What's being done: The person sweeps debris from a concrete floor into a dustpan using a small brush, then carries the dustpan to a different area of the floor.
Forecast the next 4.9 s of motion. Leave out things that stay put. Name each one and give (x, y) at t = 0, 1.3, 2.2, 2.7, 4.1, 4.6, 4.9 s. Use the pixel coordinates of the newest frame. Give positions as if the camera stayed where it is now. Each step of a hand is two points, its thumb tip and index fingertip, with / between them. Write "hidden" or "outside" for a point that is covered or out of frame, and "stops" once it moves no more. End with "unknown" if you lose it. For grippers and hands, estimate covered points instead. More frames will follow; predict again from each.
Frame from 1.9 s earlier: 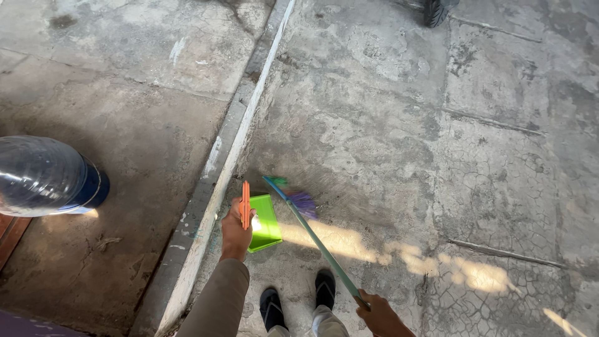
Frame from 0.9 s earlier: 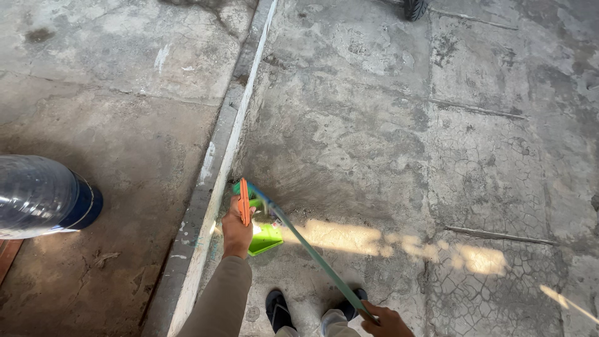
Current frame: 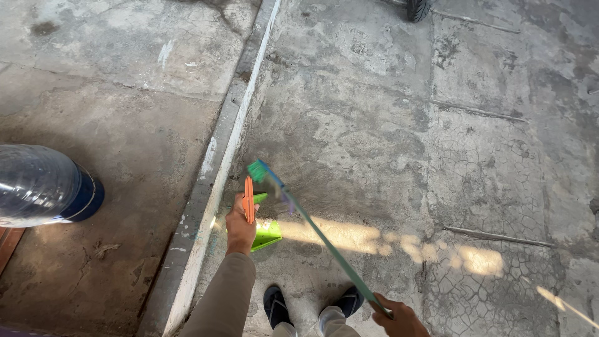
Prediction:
green-handled broom with green and purple bristles: (320, 235) (331, 246) (291, 250) (369, 221) (326, 262) (317, 187) (290, 235)
green dustpan with long orange handle: (264, 227) (260, 230) (260, 232) (261, 229) (261, 285) (252, 294) (231, 316)
left hand: (256, 207)/(251, 195) (252, 213)/(247, 202) (253, 211)/(248, 199) (251, 214)/(242, 204) (229, 279)/(220, 286) (207, 320)/(194, 327) (192, 336)/outside
right hand: (376, 317)/(375, 301) (353, 311)/(358, 302) (332, 318)/(333, 309) (391, 273)/(394, 261) (396, 285)/(387, 269) (358, 219)/(356, 208) (352, 254)/(342, 240)

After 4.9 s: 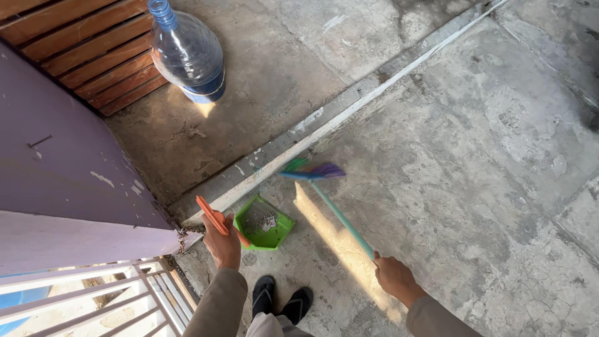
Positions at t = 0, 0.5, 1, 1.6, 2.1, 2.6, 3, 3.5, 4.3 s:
green-handled broom with green and purple bristles: (339, 213) (361, 195) (323, 235) (328, 232) (361, 256) (340, 252) (343, 280) (356, 252) (334, 278)
green dustpan with long orange handle: (260, 225) (249, 216) (250, 218) (257, 224) (264, 237) (265, 259) (265, 268) (268, 273) (265, 278)
left hand: (229, 214)/(216, 215) (228, 211)/(216, 207) (232, 207)/(222, 203) (242, 220)/(232, 212) (237, 236)/(227, 229) (237, 255)/(225, 250) (236, 265)/(223, 258) (230, 271)/(217, 266) (234, 275)/(222, 267)
right hand: (378, 269)/(378, 253) (397, 255)/(397, 243) (375, 288)/(372, 273) (344, 289)/(349, 280) (403, 327)/(403, 307) (372, 310)/(375, 296) outside/(403, 317) (381, 314)/(385, 297) outside/(377, 328)

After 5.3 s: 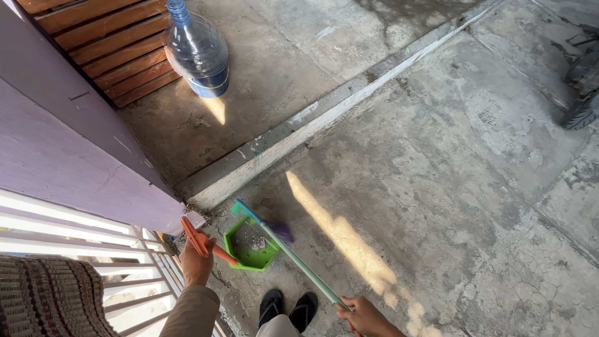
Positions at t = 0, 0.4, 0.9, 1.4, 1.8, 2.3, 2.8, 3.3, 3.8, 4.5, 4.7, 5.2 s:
green-handled broom with green and purple bristles: (296, 259) (321, 234) (275, 267) (294, 254) (280, 270) (396, 286) (434, 324) (366, 293) (403, 300) (407, 304) (367, 285) (404, 303)
green dustpan with long orange handle: (250, 244) (242, 244) (217, 250) (220, 245) (231, 247) (294, 235) (334, 231) (333, 233) (334, 228) stops
left hand: (214, 240)/(205, 234) (201, 240)/(190, 236) (187, 243)/(177, 238) (192, 240)/(182, 234) (204, 232)/(195, 227) (261, 214)/(258, 205) (314, 211)/(310, 201) (315, 217)/(313, 208) stops
right hand: (341, 317)/(343, 308) (356, 297)/(358, 280) (316, 315)/(319, 300) (317, 316)/(322, 304) outside outside outside outside outside outside outside outside

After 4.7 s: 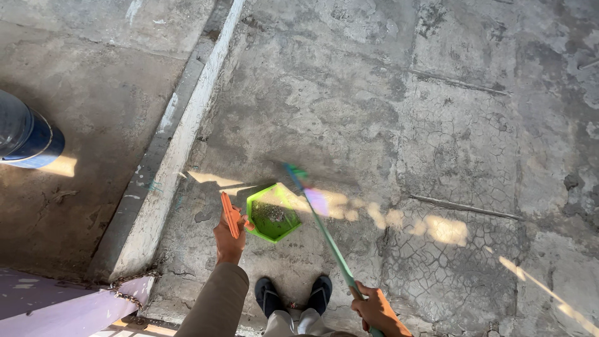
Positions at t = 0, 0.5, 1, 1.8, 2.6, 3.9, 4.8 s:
green-handled broom with green and purple bristles: (328, 237) (363, 228) (308, 239) (326, 248) (350, 248) (316, 212) (426, 241)
green dustpan with long orange handle: (270, 213) (269, 215) (267, 218) (270, 217) (270, 221) (246, 201) (246, 198)
left hand: (245, 217)/(237, 211) (245, 218)/(239, 211) (242, 221)/(237, 214) (243, 222)/(237, 215) (251, 223)/(246, 213) (211, 193)/(202, 195) (290, 182)/(288, 175)
right hand: (354, 307)/(356, 282) (392, 311)/(398, 286) (331, 295)/(333, 281) (345, 302)/(342, 301) (366, 305)/(375, 290) (330, 260)/(336, 243) (426, 295)/(426, 301)

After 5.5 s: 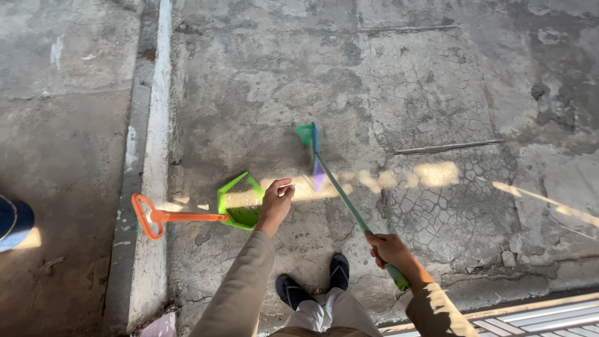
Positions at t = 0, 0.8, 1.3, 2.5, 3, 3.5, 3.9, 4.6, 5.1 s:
green-handled broom with green and purple bristles: (343, 196) (416, 249) (387, 207) (373, 191) (336, 220) (346, 212) (369, 197) (412, 216) (450, 208)
left hand: (293, 188)/(291, 182) (306, 188)/(305, 180) (339, 179)/(336, 173) (281, 206)/(276, 200) (262, 225)/(257, 219) (262, 226)/(257, 220) (270, 214)/(265, 210) (339, 188)/(336, 179) (367, 180)/(364, 173)
right hand: (368, 237)/(364, 242) (403, 283)/(405, 290) (426, 263)/(420, 264) (408, 235)/(410, 232) (385, 254)/(384, 256) (379, 245)/(380, 245) (422, 243)/(417, 243) (421, 263)/(419, 263) (499, 273)/(488, 268)

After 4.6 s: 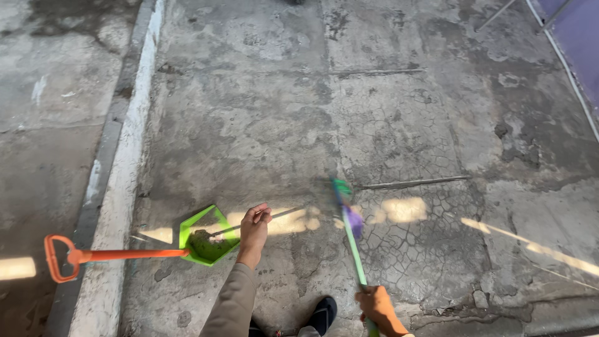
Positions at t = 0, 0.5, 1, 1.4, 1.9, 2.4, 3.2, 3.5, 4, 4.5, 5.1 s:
green-handled broom with green and purple bristles: (353, 245) (385, 237) (449, 284) (364, 230) (471, 250) (392, 236) (495, 257) (506, 274) (425, 205) (565, 272) (456, 214)
left hand: (268, 213)/(268, 205) (298, 207)/(298, 200) (314, 204)/(314, 199) (332, 202)/(331, 198) (331, 186)/(331, 183) (335, 166)/(335, 165) (387, 160)/(387, 159) (400, 160)/(400, 158) (423, 162)/(422, 160) (438, 162)/(436, 160) (452, 167)/(450, 165)
right hand: (358, 296)/(358, 295) (426, 307)/(420, 302) (433, 318)/(433, 321) (382, 274)/(379, 275) (483, 305)/(477, 308) (378, 274)/(377, 278) (494, 303)/(492, 310) (485, 299)/(483, 306) (445, 252)/(440, 247) (553, 307)/(551, 313) (468, 260)/(465, 263)

